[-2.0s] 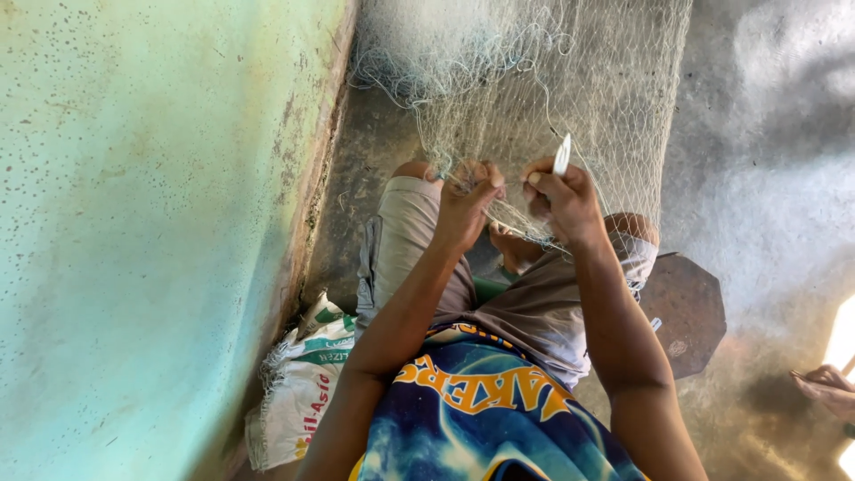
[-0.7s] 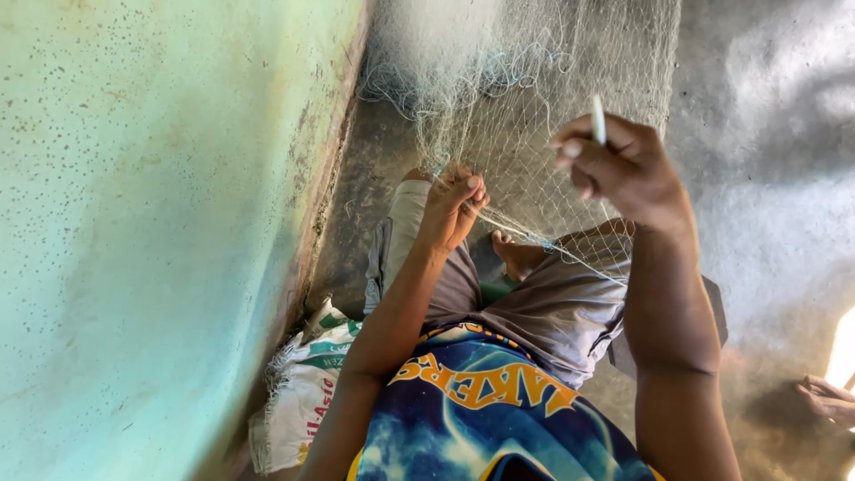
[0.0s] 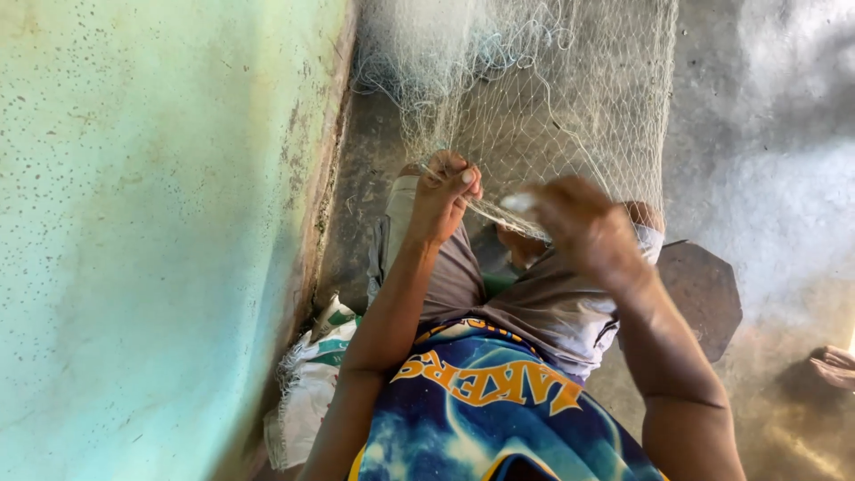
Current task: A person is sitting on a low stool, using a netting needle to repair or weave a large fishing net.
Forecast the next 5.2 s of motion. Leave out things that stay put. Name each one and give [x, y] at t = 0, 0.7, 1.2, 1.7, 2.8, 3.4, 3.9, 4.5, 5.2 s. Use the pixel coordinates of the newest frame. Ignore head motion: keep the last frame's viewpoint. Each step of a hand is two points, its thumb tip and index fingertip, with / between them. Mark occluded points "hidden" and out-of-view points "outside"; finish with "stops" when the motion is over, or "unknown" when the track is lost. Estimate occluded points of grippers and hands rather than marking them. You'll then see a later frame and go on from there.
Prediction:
white netting needle: [525, 203] [526, 161] [522, 170] [503, 192] [523, 174] [516, 176] [512, 168] [532, 208] [579, 174]
large translucent fishing net: [528, 94] [527, 87] [526, 81] [527, 82] [533, 88] [535, 83] [532, 78] [533, 90] [546, 95]
left hand: [472, 175]/[460, 167] [482, 177]/[475, 166] [483, 178]/[478, 166] [483, 174]/[478, 166] [491, 175]/[486, 163] [493, 171]/[490, 162] [497, 169]/[493, 163] [500, 177]/[500, 161] [504, 177]/[504, 167]
right hand: [528, 208]/[526, 196] [528, 166]/[519, 157] [523, 179]/[512, 164] [505, 201]/[500, 193] [531, 178]/[523, 172] [524, 175]/[512, 172] [500, 185]/[513, 148] [548, 262]/[538, 238] [598, 159]/[576, 152]

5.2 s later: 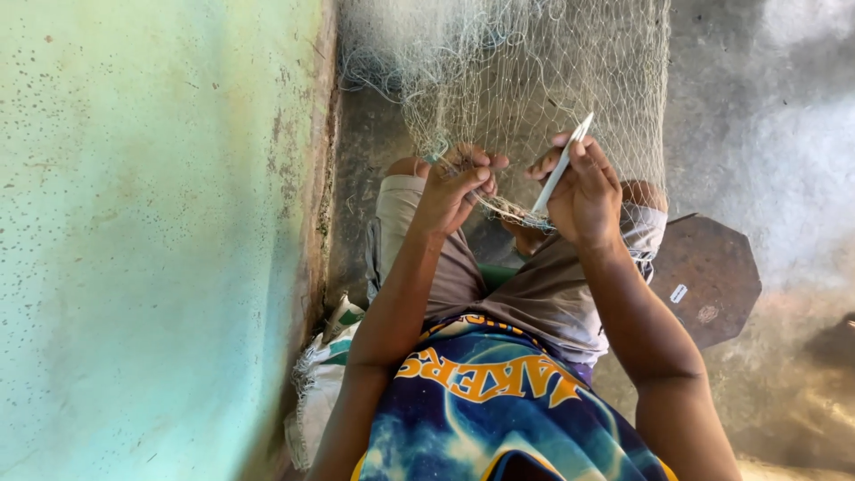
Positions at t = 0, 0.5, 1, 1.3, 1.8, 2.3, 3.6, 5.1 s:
white netting needle: [562, 163] [574, 127] [590, 111] [605, 105] [586, 172] [585, 249] [574, 281] [587, 297]
large translucent fishing net: [521, 83] [511, 92] [506, 98] [505, 96] [504, 77] [549, 92] [603, 94] [566, 154]
left hand: [486, 173]/[485, 162] [488, 182]/[486, 179] [492, 188]/[482, 182] [486, 182]/[475, 183] [462, 171]/[443, 179] [511, 160]/[489, 169] [496, 187]/[469, 193] [522, 201]/[496, 206]
right hand: [581, 146]/[558, 140] [583, 112]/[559, 109] [601, 91]/[577, 88] [615, 82]/[591, 80] [604, 154]/[584, 149] [583, 243]/[585, 218] [570, 288]/[575, 268] [575, 294]/[586, 286]

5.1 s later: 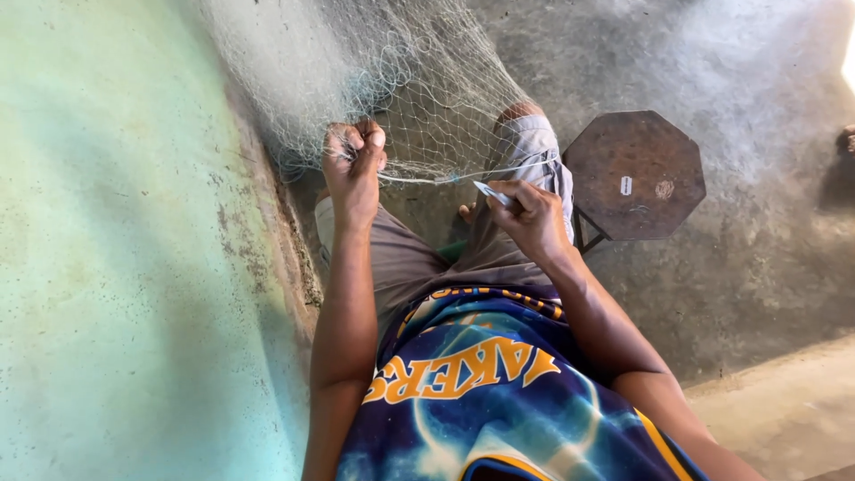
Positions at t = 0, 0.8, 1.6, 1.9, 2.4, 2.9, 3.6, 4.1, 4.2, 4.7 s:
white netting needle: [498, 198] [485, 194] [482, 215] [483, 214] [479, 223] [470, 210] [482, 195] [488, 195] [480, 188] [482, 197]
large translucent fishing net: [381, 80] [376, 93] [393, 100] [394, 103] [393, 104] [387, 108] stops
left hand: [377, 134]/[359, 148] [363, 149]/[348, 164] [371, 140]/[354, 153] [374, 145]/[356, 154] [374, 143]/[358, 153] [366, 146]/[354, 155] [360, 163]/[344, 174] [357, 165]/[341, 176] [356, 160]/[339, 173] [351, 155]/[338, 167]
right hand: [489, 202]/[490, 189] [484, 203]/[484, 188] [476, 210]/[472, 197] [478, 210]/[475, 201] [475, 210]/[469, 210] [467, 216]/[467, 203] [479, 198]/[480, 185] [486, 189]/[483, 178] [482, 195]/[483, 188] [474, 203]/[476, 185]

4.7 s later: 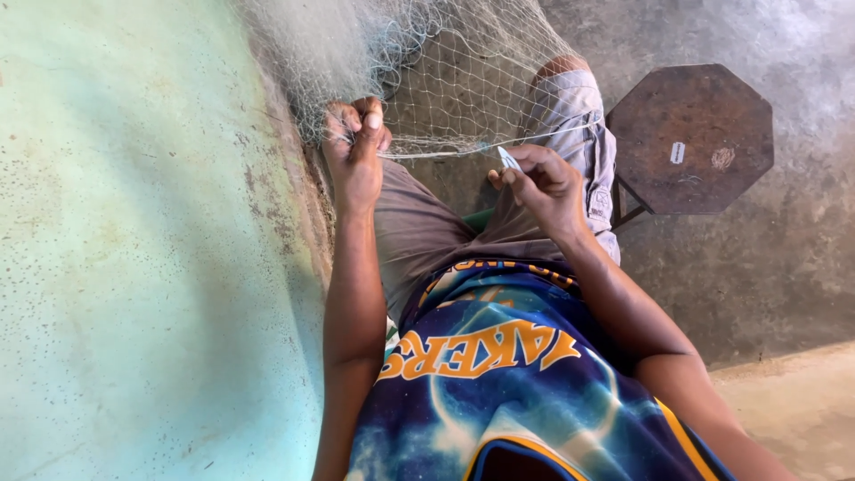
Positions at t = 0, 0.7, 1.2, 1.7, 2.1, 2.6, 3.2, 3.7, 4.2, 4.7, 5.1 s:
white netting needle: [512, 164] [499, 165] [496, 174] [492, 178] [484, 184] [483, 184] [490, 193] [481, 198] [500, 196] [503, 114] [442, 58]
large translucent fishing net: [407, 64] [409, 65] [411, 67] [416, 72] [417, 74] [422, 72] [418, 76] [414, 73] [403, 57] [367, 42] [348, 23]
left hand: [370, 116]/[356, 129] [376, 114]/[358, 127] [375, 115]/[362, 125] [382, 116]/[363, 127] [376, 112]/[357, 123] [376, 114]/[354, 125] [368, 118]/[353, 126] [369, 109]/[353, 118] [369, 122]/[344, 132] [358, 134]/[353, 139] [341, 140]/[339, 144]
right hand: [502, 172]/[505, 151] [501, 175]/[501, 156] [491, 185]/[496, 167] [486, 187]/[489, 169] [479, 197]/[480, 180] [486, 193]/[480, 178] [481, 196]/[482, 182] [473, 204]/[474, 187] [492, 206]/[489, 182] [495, 130]/[488, 143] [443, 73]/[437, 69]

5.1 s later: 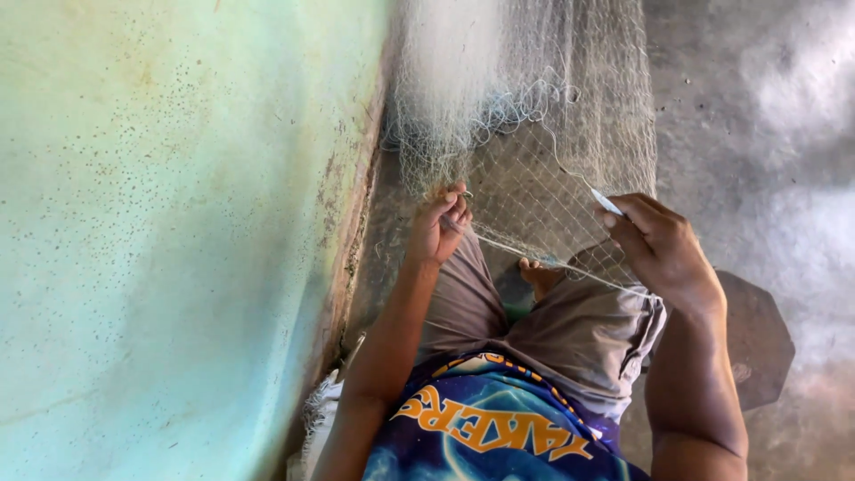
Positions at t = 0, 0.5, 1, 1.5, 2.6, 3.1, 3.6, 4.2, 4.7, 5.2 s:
white netting needle: [611, 206] [608, 170] [533, 182] [505, 195] [491, 190] [484, 187] [483, 158] [654, 166] [490, 280] [527, 200]
large translucent fishing net: [524, 114] [515, 105] [512, 102] [518, 98] [533, 110] [537, 111] [535, 127] [537, 130] [539, 130] [542, 120]
left hand: [455, 197]/[453, 200] [463, 191]/[470, 189] [477, 179]/[478, 167] [476, 193]/[488, 159] [462, 188]/[452, 199] [457, 188]/[445, 199] [462, 198]/[461, 192] [459, 194]/[463, 190] [471, 203]/[473, 199] [476, 200]/[463, 202]
right hand: [606, 219]/[598, 209] [607, 180]/[598, 164] [545, 195]/[542, 185] [521, 210]/[516, 194] [493, 193]/[491, 188] [486, 185]/[485, 180] [475, 166]/[489, 145] [634, 181]/[619, 175] [491, 292]/[477, 264] [538, 217]/[533, 205]

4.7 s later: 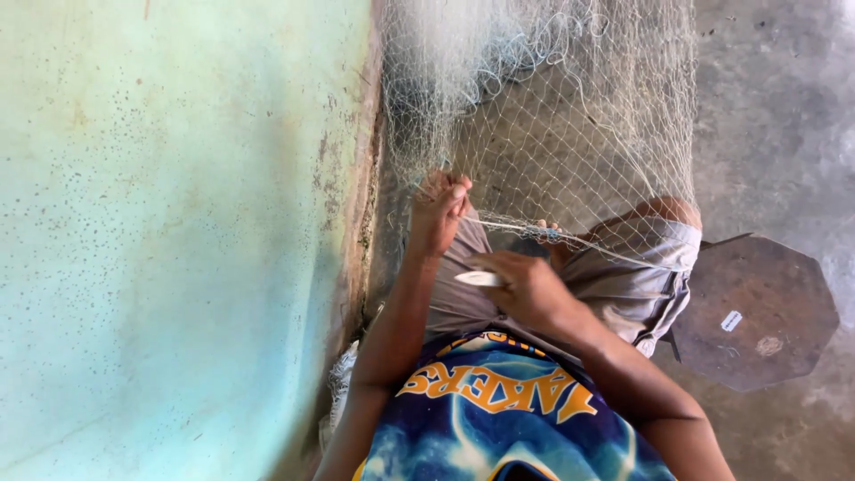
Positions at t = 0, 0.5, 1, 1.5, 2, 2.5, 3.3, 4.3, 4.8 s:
white netting needle: [482, 279] [523, 189] [502, 182] [481, 176] [569, 207] [644, 181] [517, 279] [634, 129] [605, 167]
large translucent fishing net: [537, 104] [540, 92] [547, 85] [545, 87] [532, 94] [525, 102] [522, 109] [493, 112] [499, 93]
left hand: [463, 193]/[467, 187] [470, 188]/[456, 191] [482, 189]/[461, 193] [491, 180]/[474, 196] [490, 180]/[483, 193] [467, 176]/[480, 183] [444, 188]/[459, 204] [468, 191]/[456, 207] [454, 164]/[445, 156]
right hand: [484, 292]/[468, 264] [534, 209]/[529, 195] [518, 185]/[508, 182] [484, 181]/[486, 164] [553, 215]/[551, 214] [606, 185]/[596, 184] [508, 277]/[498, 269] [606, 114]/[593, 118] [578, 157]/[564, 161]

